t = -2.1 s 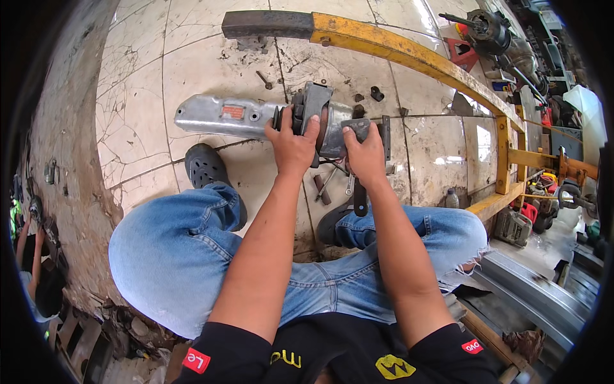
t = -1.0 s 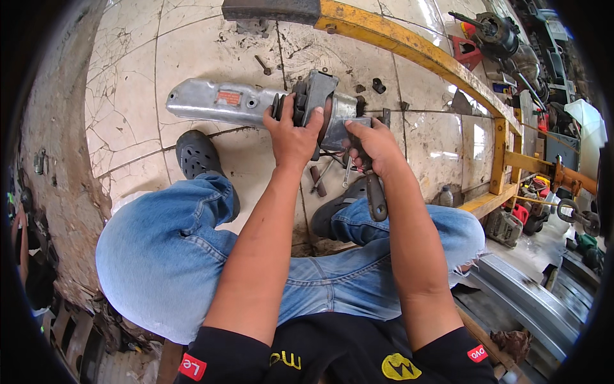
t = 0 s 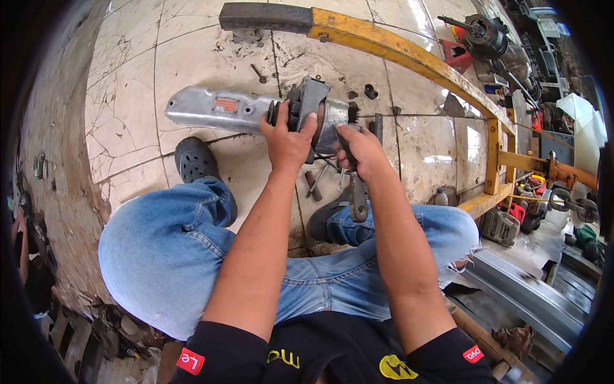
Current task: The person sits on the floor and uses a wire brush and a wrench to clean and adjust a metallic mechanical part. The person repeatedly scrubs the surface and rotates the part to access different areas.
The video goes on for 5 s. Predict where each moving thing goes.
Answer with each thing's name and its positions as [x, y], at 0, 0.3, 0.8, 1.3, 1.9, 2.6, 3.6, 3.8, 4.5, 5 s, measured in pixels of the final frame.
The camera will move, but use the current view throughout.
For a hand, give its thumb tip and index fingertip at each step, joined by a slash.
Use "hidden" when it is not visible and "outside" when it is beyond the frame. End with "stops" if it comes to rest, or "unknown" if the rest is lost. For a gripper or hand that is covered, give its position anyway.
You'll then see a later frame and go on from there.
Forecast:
putty scraper with dark handle: [353, 170] [350, 170] [344, 168] [346, 166] [345, 166] [346, 167] [353, 166] [352, 167] [359, 169] [293, 197]
right hand: [339, 125]/[340, 131] [338, 125]/[338, 132] [344, 122]/[350, 129] [345, 120]/[355, 127] [347, 119]/[357, 123] [339, 124]/[348, 128] [347, 124]/[356, 127] [348, 123]/[358, 126] [366, 136]/[364, 141] [317, 176]/[318, 182]

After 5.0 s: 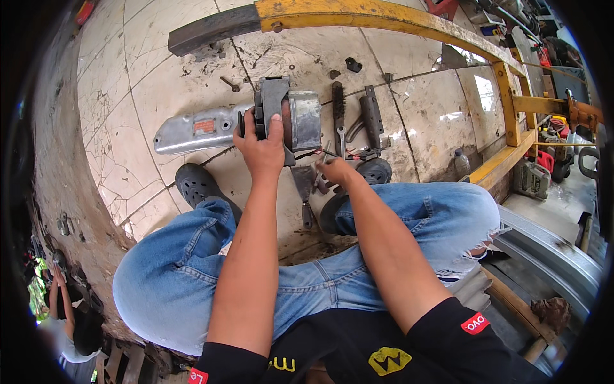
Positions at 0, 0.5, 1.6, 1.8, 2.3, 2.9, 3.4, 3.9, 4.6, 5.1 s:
metal motor assembly with bracket and pulley: [281, 119] [278, 125] [282, 119] [287, 117] [281, 118] [286, 118] [280, 119] [280, 122] [278, 119] [293, 114]
thin steel rod tool: [320, 169] [319, 189] [308, 100] [341, 40] [307, 65] [331, 58] [327, 69] [307, 66] [320, 63] [372, 65]
left hand: [278, 117]/[251, 109] [276, 124]/[249, 116] [269, 123]/[256, 110] [274, 119]/[260, 107] [269, 122]/[256, 110] [272, 120]/[259, 109] [263, 120]/[247, 105] [264, 123]/[251, 105] [266, 120]/[251, 101] [281, 117]/[267, 96]
right hand: [320, 168]/[324, 173] [311, 182]/[319, 189] [302, 109]/[308, 112] [322, 52]/[326, 58] [288, 76]/[305, 80] [315, 59]/[330, 66] [315, 68]/[325, 82] [294, 65]/[306, 78] [307, 64]/[308, 77] [359, 62]/[362, 72]

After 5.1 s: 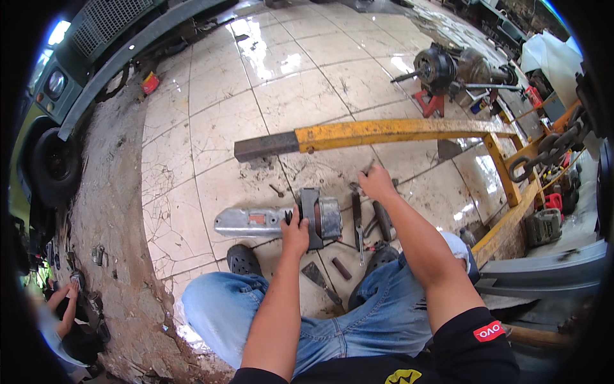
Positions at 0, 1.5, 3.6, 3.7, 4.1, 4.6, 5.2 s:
thin steel rod tool: [364, 176] [335, 179] [372, 177] [371, 176] [355, 175] [335, 188] [371, 202]
right hand: [356, 175]/[360, 182] [328, 176]/[333, 187] [356, 176]/[358, 183] [357, 175]/[359, 183] [343, 174]/[343, 186] [334, 183]/[337, 193] [363, 201]/[370, 205]

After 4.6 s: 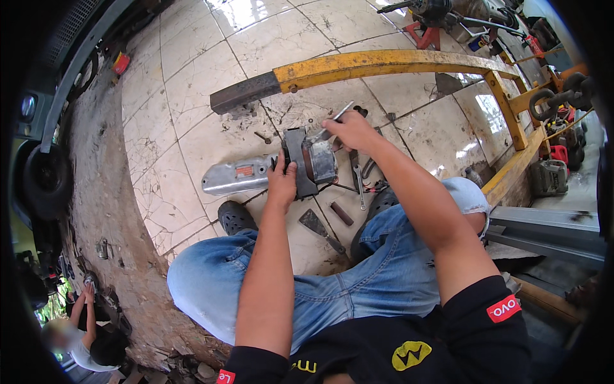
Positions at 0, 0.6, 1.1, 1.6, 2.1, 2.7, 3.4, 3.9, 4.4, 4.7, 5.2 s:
putty scraper with dark handle: [320, 230] [320, 230] [320, 230] [320, 230] [321, 213] [355, 170] [342, 157] [341, 154] [338, 157] stops
thin steel rod tool: [332, 122] [375, 137] [346, 193] stops
left hand: [293, 162]/[280, 150] [291, 161]/[279, 149] [291, 162]/[279, 150] [291, 167]/[278, 156] [292, 165]/[278, 152] [300, 145]/[281, 142] [300, 144]/[288, 139] stops
right hand: [332, 118]/[336, 129] [365, 137]/[374, 141] [332, 204]/[337, 203] [316, 225]/[314, 214] [321, 224]/[324, 211] [359, 179]/[354, 160] [346, 170]/[341, 155] [344, 166]/[339, 151] [342, 166]/[340, 153] stops

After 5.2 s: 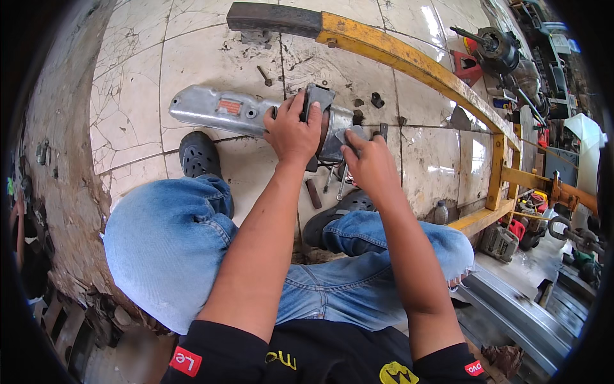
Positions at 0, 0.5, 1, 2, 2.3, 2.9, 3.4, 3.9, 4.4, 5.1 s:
putty scraper with dark handle: [351, 142] [352, 143] [355, 153] [342, 147] [340, 144] [342, 144] [347, 155] [342, 147] [350, 155] [342, 143]
left hand: [315, 106]/[303, 92] [315, 110]/[303, 94] [324, 106]/[315, 92] [323, 105]/[318, 96] stops
right hand: [346, 151]/[348, 134] [344, 150]/[347, 135] [349, 164]/[357, 138] [335, 162]/[338, 144] [334, 160]/[338, 143] [336, 160]/[340, 145] [337, 163]/[342, 147] [335, 160]/[340, 145] [339, 163]/[345, 148] [333, 154]/[339, 138]

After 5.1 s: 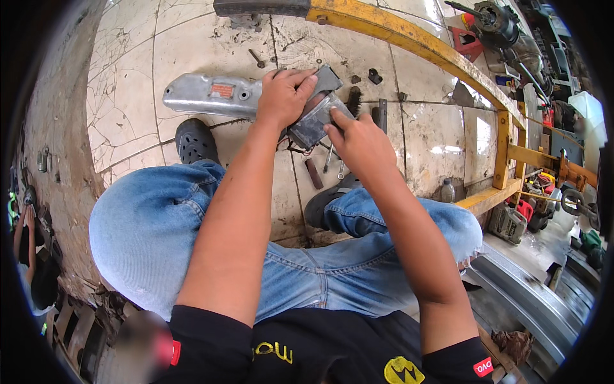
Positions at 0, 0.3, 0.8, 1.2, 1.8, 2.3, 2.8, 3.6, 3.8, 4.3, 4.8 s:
putty scraper with dark handle: [339, 117] [347, 124] [342, 125] [344, 127] [346, 126] [345, 121] [345, 128] [343, 117] [347, 117] [349, 120] [346, 114]

